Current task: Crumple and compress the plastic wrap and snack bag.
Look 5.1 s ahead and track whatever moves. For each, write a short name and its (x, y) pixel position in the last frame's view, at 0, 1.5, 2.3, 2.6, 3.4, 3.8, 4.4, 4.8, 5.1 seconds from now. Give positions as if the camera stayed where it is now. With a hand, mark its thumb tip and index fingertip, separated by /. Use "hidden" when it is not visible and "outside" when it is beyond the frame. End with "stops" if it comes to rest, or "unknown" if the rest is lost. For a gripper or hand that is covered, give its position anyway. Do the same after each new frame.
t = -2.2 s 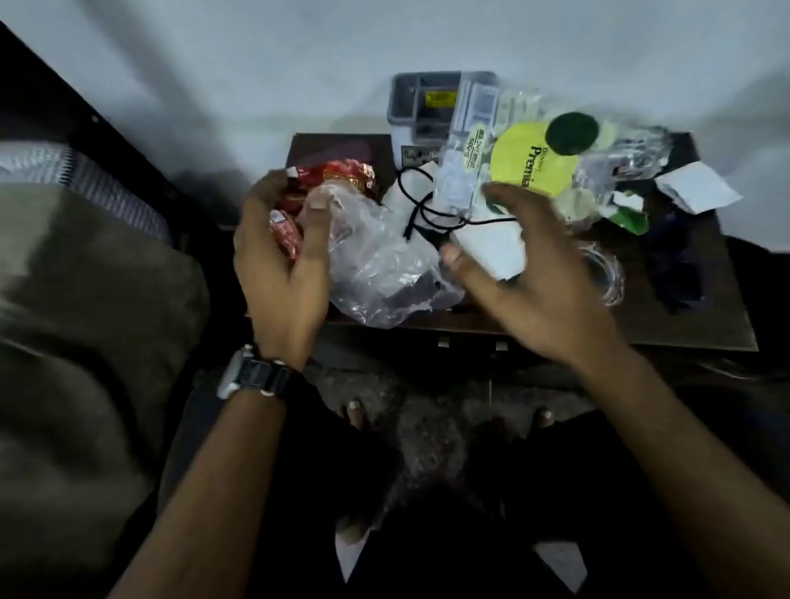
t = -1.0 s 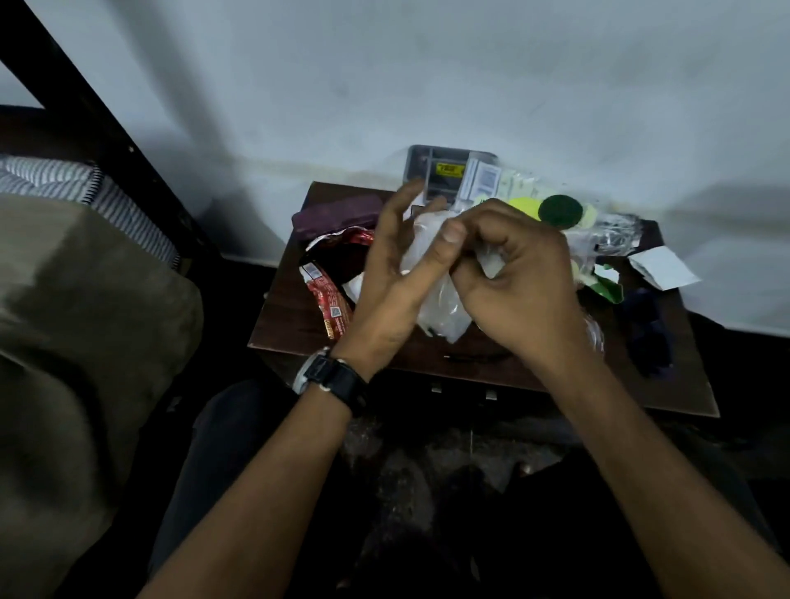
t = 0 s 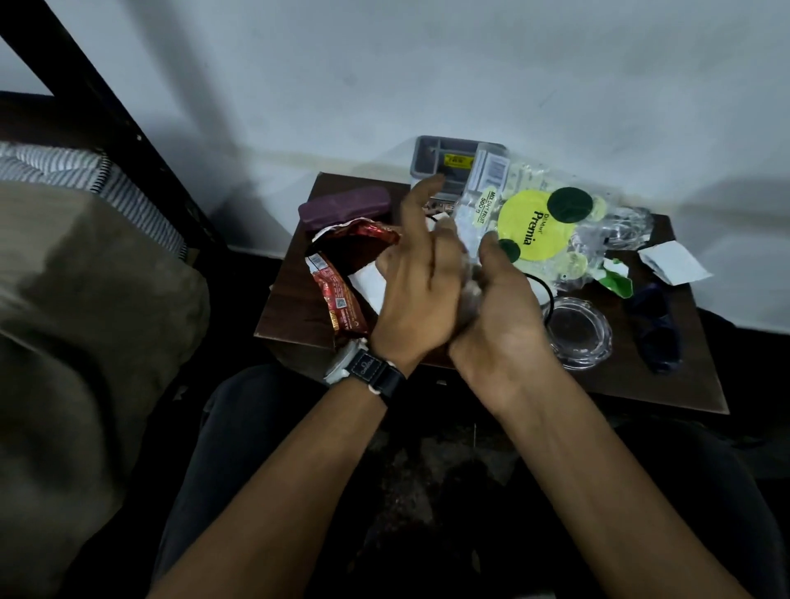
clear plastic wrap: (467, 294) (271, 232) (359, 244) (403, 213) hidden hidden hidden hidden hidden
red foil snack wrapper: (343, 266) (333, 270) (402, 173) (444, 238) (480, 233) (417, 205) (430, 211) (453, 195) (454, 195)
clear Premia bag with yellow label: (533, 225) (533, 225) (533, 225) (533, 225) (533, 225) (533, 225) (546, 210) (563, 166) (532, 194)
left hand: (444, 221)/(438, 183) (263, 190)/(258, 180) (341, 166)/(355, 174) (461, 173)/(432, 184) (505, 181)/(487, 170) (431, 204)/(416, 189) (446, 205)/(430, 189) (470, 190)/(437, 144) (476, 193)/(438, 139)
right hand: (481, 233)/(429, 245) (340, 295)/(313, 275) (413, 205)/(441, 133) (448, 257)/(439, 216) (477, 269)/(463, 233) (568, 242)/(579, 208) (589, 207)/(597, 207) (631, 173)/(612, 162) (549, 195)/(584, 147)

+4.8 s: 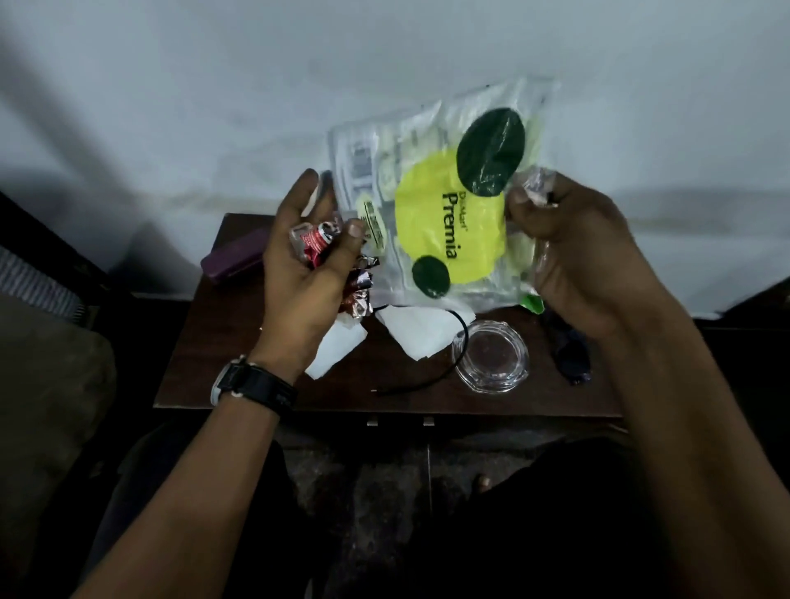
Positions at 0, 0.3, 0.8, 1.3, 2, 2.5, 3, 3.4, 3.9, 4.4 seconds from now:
red foil snack wrapper: (327, 247) (330, 248) (344, 253) hidden hidden (430, 325) (450, 323) (459, 321) (475, 316) (496, 297)
clear Premia bag with yellow label: (444, 204) (420, 232) (384, 253) (401, 265) (422, 268) (434, 269) (450, 263) (459, 264) (477, 263) (490, 254)
small green and white wrapper: (532, 303) (532, 303) (532, 303) (532, 303) (532, 303) (521, 290) (581, 252) (568, 279) (577, 262) hidden
small folded white paper: (579, 272) (579, 272) (579, 272) (579, 272) (579, 272) (579, 272) (576, 267) (574, 263) (599, 239) (519, 232)
left hand: (357, 234)/(320, 188) (362, 237)/(320, 184) (384, 244)/(312, 177) (380, 225)/(329, 176) unknown
right hand: (504, 208)/(491, 195) (432, 234)/(462, 184) (391, 278)/(364, 228) (361, 259)/(375, 246) unknown

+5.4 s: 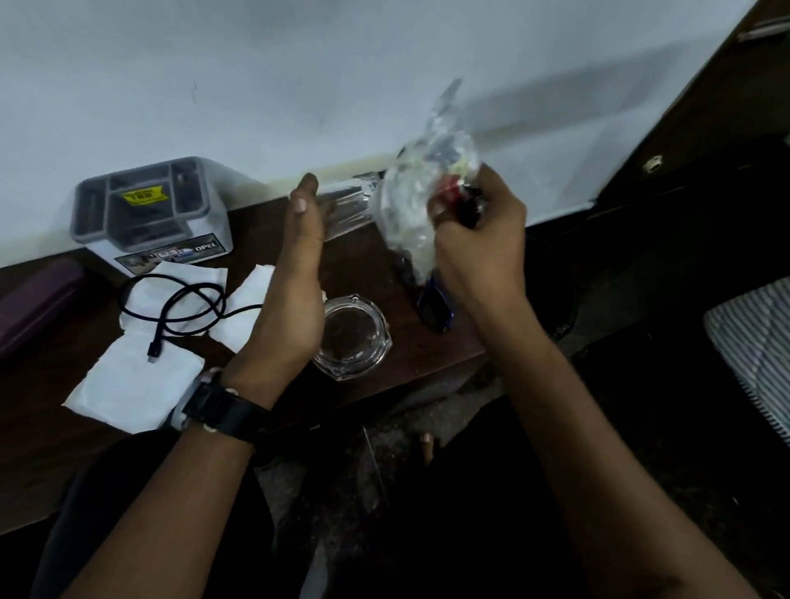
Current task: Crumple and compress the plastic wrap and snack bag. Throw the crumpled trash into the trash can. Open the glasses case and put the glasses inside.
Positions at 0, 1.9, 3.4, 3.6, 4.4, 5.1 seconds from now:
purple glasses case: (35, 305) hidden (16, 321) (22, 322) (23, 311) (146, 271)
left hand: (301, 189)/(311, 174) (471, 295)/(444, 234) outside outside outside (67, 281)/(50, 266)
right hand: (439, 209)/(438, 170) (499, 306)/(507, 275) (26, 334)/outside (39, 326)/outside outside (136, 290)/(119, 254)

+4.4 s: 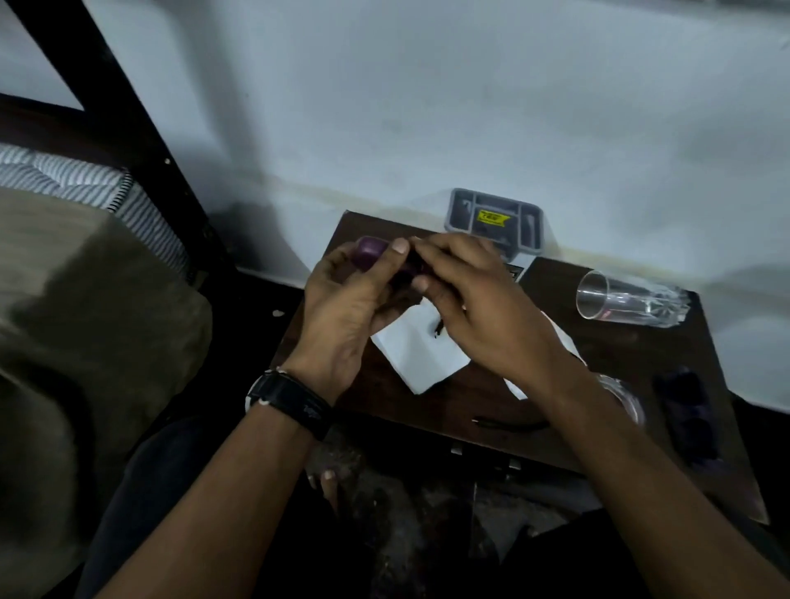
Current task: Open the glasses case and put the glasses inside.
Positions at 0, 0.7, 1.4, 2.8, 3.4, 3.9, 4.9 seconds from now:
purple glasses case: (389, 257) (501, 276) (533, 274) (527, 303) (533, 304) (545, 312) (536, 298)
blue sunglasses: (688, 415) (688, 415) (688, 415) (688, 415) (685, 415) (696, 399) (538, 327)
left hand: (409, 248)/(380, 251) (519, 276)/(471, 249) (521, 280)/(486, 233) (494, 254)/(503, 257) (492, 243)/(510, 267) (503, 249)/(522, 274) (496, 252)/(536, 281)
right hand: (423, 280)/(416, 240) (543, 302)/(538, 270) (571, 295)/(573, 256) (680, 367)/(708, 362) (690, 403)/(706, 390) (708, 383)/(711, 368) (568, 321)/(537, 303)

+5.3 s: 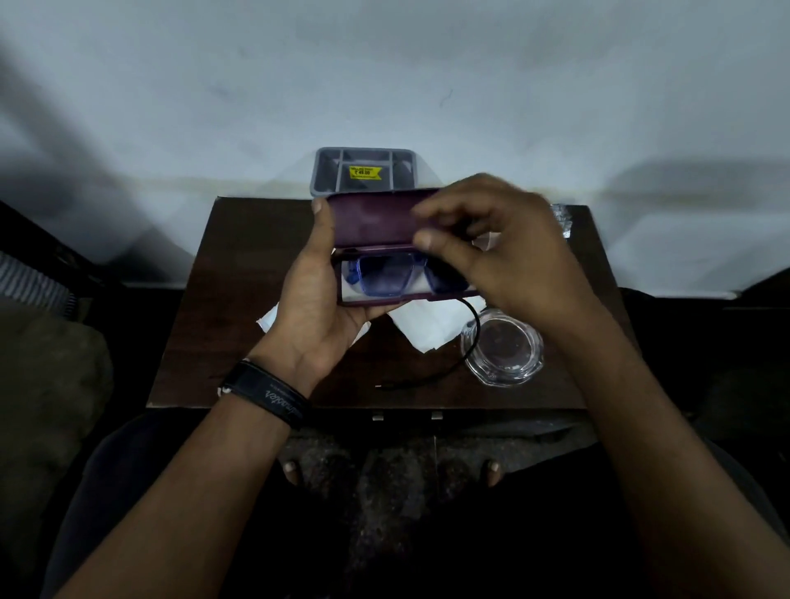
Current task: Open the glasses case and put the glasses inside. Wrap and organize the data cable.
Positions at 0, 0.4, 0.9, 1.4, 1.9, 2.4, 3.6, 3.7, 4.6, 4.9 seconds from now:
purple glasses case: (397, 245) (399, 235) (394, 235) (401, 245) (408, 240) (406, 239) (232, 209) (236, 209) (252, 217) (252, 217)
left hand: (320, 204)/(382, 221) (327, 198)/(368, 209) (374, 233)/(364, 214) (319, 199)/(373, 214) (368, 229)/(353, 213) (366, 233)/(346, 214) (218, 248)/(204, 247) (222, 249)/(207, 246) (273, 244)/(261, 236) (303, 247)/(291, 235)
right hand: (425, 234)/(420, 212) (467, 195)/(431, 220) (444, 236)/(436, 222) (477, 190)/(440, 218) (451, 226)/(447, 226) (449, 229)/(457, 210) (255, 234)/(242, 200) (258, 234)/(251, 203) (400, 208)/(391, 192) (411, 260)/(402, 243)

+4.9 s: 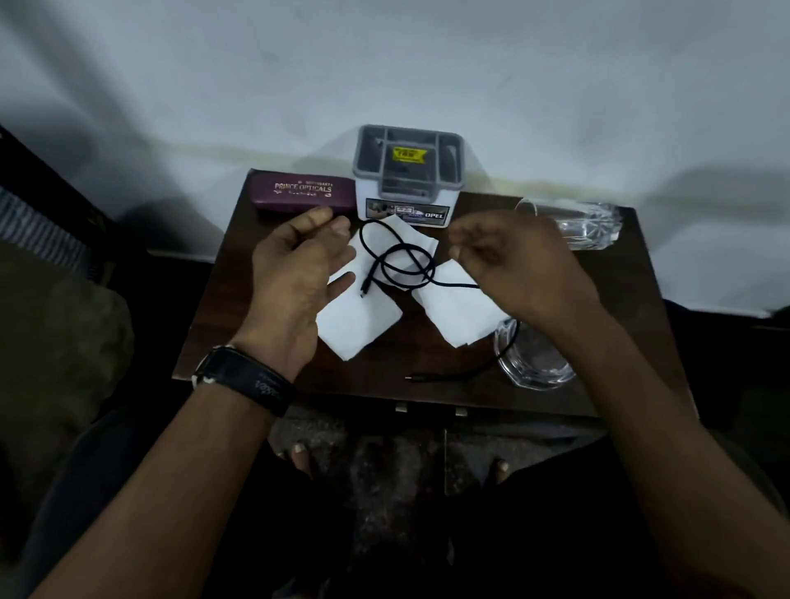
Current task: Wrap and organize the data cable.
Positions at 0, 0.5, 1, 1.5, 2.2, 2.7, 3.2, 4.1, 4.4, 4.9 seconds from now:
black data cable: (405, 267) (403, 267) (399, 202) (419, 134) (441, 184) (451, 167) outside hidden hidden hidden
white tissue sheet: hidden hidden hidden (351, 414) (379, 395) (396, 322) (390, 391) stops
left hand: (346, 227)/(334, 214) (373, 239)/(366, 211) (360, 193)/(325, 177) (374, 164)/(314, 86) (367, 371)/(356, 315) (391, 291)/(363, 253) outside unknown
right hand: (456, 250)/(448, 232) (410, 288)/(397, 254) (428, 210)/(417, 195) (473, 117)/(459, 96) (499, 191)/(490, 172) (509, 173)/(498, 149) outside unknown

